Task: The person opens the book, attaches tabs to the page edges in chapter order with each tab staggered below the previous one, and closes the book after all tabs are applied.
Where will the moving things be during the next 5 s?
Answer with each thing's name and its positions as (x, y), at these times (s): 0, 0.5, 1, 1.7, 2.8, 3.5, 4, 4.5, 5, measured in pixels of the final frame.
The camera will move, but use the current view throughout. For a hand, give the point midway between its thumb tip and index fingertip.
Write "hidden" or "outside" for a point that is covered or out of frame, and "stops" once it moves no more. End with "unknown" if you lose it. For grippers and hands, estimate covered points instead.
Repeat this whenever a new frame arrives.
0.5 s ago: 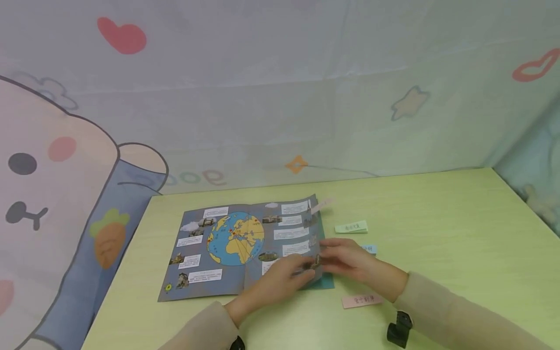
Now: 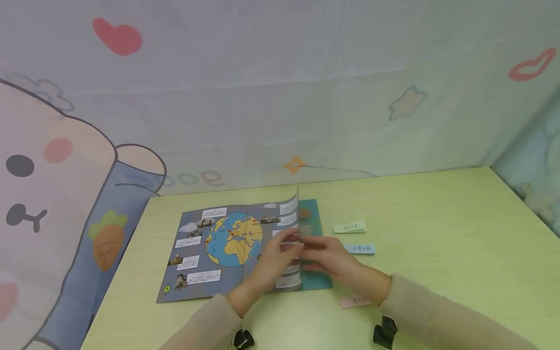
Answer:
left hand: (298, 232) (284, 237) (247, 237) (190, 243) (173, 260) (239, 242) (246, 246) stops
right hand: (296, 240) (290, 246) (272, 243) (250, 259) (235, 278) (236, 279) (238, 278) (269, 257) (301, 237)

